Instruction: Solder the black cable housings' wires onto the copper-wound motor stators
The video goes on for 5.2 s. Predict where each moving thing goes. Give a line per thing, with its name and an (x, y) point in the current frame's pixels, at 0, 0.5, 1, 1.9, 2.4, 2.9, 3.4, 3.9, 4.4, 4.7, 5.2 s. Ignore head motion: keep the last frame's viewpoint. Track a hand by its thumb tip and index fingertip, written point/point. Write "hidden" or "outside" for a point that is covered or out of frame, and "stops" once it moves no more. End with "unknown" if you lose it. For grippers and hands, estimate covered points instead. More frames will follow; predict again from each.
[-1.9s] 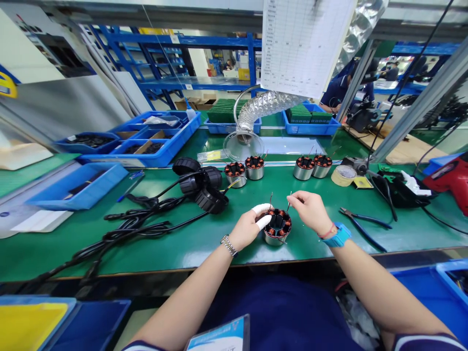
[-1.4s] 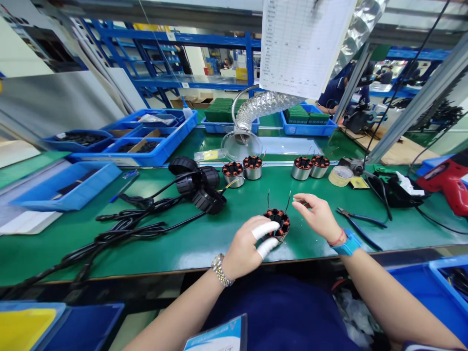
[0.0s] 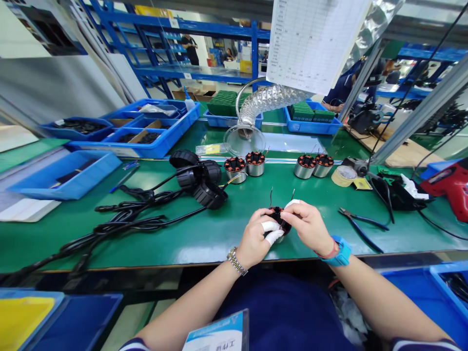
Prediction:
blue-handled cutting pliers: (358, 223) (358, 223) (358, 223) (347, 213) (309, 221) (306, 221) (320, 208) (322, 206) (318, 198) stops
left hand: (282, 232)/(284, 235) (282, 224)/(285, 225) (284, 224)/(284, 225) (287, 221)/(289, 221) (288, 224)/(290, 223) (288, 224)/(291, 223) (286, 220)/(289, 225) (294, 206)/(293, 192) (298, 199)/(297, 203) stops
right hand: (281, 214)/(284, 226) (282, 213)/(282, 223) (283, 214)/(282, 223) (339, 218)/(342, 207) (305, 227)/(301, 208) (302, 227)/(301, 213) (312, 218)/(311, 206) (320, 212)/(318, 200) (313, 205)/(309, 189) (311, 207)/(306, 190) (310, 207)/(306, 193)

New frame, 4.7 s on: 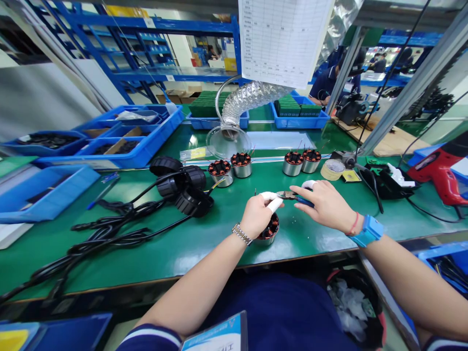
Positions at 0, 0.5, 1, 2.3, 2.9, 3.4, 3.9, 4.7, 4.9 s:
copper-wound motor stator: (268, 229) (268, 230) (268, 229) (263, 228) (264, 226) (264, 206) (275, 159) stops
copper-wound motor stator: (241, 164) (241, 164) (241, 164) (241, 164) (241, 164) (241, 164) (241, 164) (267, 197) (265, 228)
blue-handled cutting pliers: (298, 197) (298, 198) (304, 190) (273, 196) (296, 186) (320, 205) (339, 211) stops
left hand: (282, 200)/(283, 205) (282, 201)/(285, 204) (283, 202)/(285, 201) (260, 198)/(260, 201) (254, 209)/(250, 194) (271, 216)/(253, 191) (282, 166)/(268, 153) (272, 201)/(263, 203) (265, 235)/(263, 230)
right hand: (297, 205)/(292, 188) (296, 205)/(292, 191) (300, 198)/(299, 185) (274, 201)/(274, 189) (295, 197)/(295, 185) (320, 210)/(316, 198) (338, 214)/(338, 204) (336, 213)/(339, 205) (331, 211)/(334, 200)

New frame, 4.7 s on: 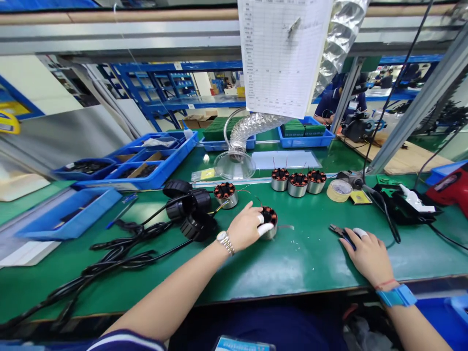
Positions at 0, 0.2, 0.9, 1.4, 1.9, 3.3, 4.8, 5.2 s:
copper-wound motor stator: (268, 222) (263, 258) (258, 265) (256, 265) (256, 264) (256, 264) (252, 255) (252, 255)
left hand: (272, 227)/(264, 229) (263, 266)/(261, 260) (243, 281)/(248, 280) (235, 249)/(235, 249) (233, 244)/(235, 246) (257, 280)/(255, 238) (240, 240)/(236, 245) (237, 230)/(238, 234)
right hand: (344, 240)/(347, 231) (337, 238)/(340, 226) (267, 250)/(261, 244) (267, 254)/(265, 245) (266, 254)/(264, 245) (263, 234)/(262, 238) (258, 249)/(254, 234) (257, 249)/(254, 234)

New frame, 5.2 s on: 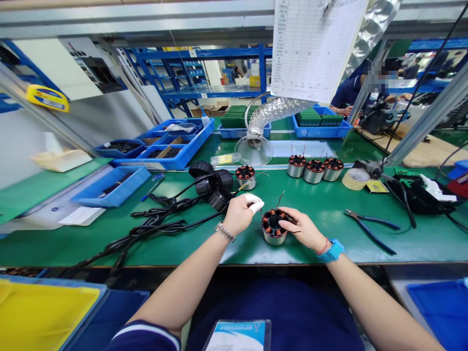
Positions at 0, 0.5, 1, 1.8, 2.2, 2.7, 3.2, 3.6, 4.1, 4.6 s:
copper-wound motor stator: (275, 227) (276, 231) (278, 233) (282, 232) (281, 231) (281, 231) (282, 231) stops
blue-handled cutting pliers: (366, 225) (366, 225) (366, 225) (366, 225) (366, 225) (366, 225) (363, 219) (363, 219) (321, 200) (314, 203)
left hand: (263, 204)/(262, 208) (267, 206)/(266, 203) (275, 220)/(276, 211) (279, 209)/(279, 200) (276, 204)/(280, 205) (276, 201)/(280, 203) (274, 204)/(276, 200) (296, 212)/(296, 200) (299, 204)/(297, 210) (298, 205)/(299, 208)
right hand: (280, 222)/(275, 210) (281, 227)/(280, 215) (282, 207)/(280, 212) (302, 202)/(300, 199) (301, 202)/(295, 200) (316, 202)/(312, 199) (353, 221)/(359, 211) (363, 223)/(368, 216) (322, 212)/(325, 195) (317, 211)/(320, 196)

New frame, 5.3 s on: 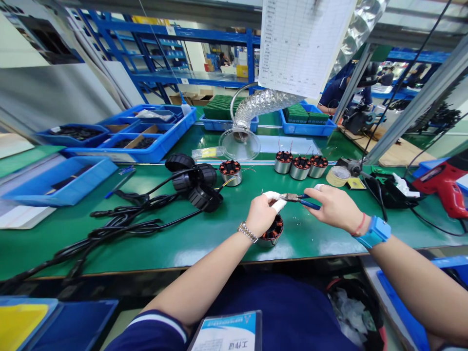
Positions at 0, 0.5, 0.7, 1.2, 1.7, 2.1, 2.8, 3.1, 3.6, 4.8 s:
blue-handled cutting pliers: (301, 199) (307, 202) (306, 215) (282, 197) (281, 198) (281, 199) (314, 215) (313, 204) (297, 221) (298, 219)
left hand: (285, 202)/(285, 205) (275, 203)/(272, 191) (264, 202)/(261, 193) (266, 201)/(267, 200) (268, 202)/(268, 199) (268, 200)/(268, 201) (270, 235)/(273, 237) (274, 230)/(280, 228) (279, 224)/(281, 229) (279, 226)/(280, 225)
right hand: (306, 206)/(306, 195) (309, 208)/(310, 200) (310, 216)/(309, 208) (285, 205)/(286, 188) (285, 206)/(286, 192) (286, 203)/(287, 194) (316, 220)/(317, 210) (313, 213)/(315, 198) (300, 230)/(298, 208) (300, 226)/(299, 214)

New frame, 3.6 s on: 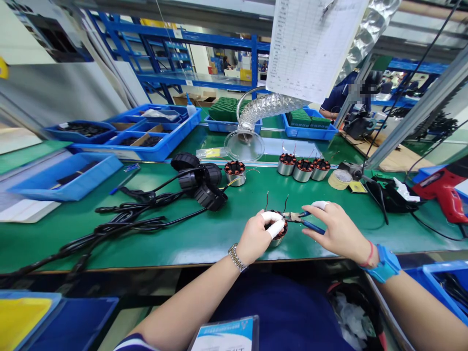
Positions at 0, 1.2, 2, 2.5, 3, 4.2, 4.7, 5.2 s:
copper-wound motor stator: (276, 227) (276, 228) (273, 228) (284, 185) (298, 173) stops
copper-wound motor stator: (235, 173) (235, 173) (235, 173) (235, 173) (235, 173) (272, 233) (273, 232) (275, 230)
blue-handled cutting pliers: (303, 220) (304, 218) (337, 210) (348, 216) (348, 215) (353, 220) stops
left hand: (284, 223)/(287, 228) (284, 225)/(286, 224) (280, 246)/(260, 209) (288, 195)/(276, 174) (298, 186)/(288, 164) (246, 253)/(256, 245) (238, 251)/(244, 240) (270, 239)/(263, 216)
right hand: (305, 230)/(303, 208) (305, 226)/(303, 214) (337, 218)/(341, 205) (344, 221)/(351, 214) (344, 222)/(351, 214) (289, 230)/(286, 215) (282, 226)/(277, 215) (286, 247)/(289, 226)

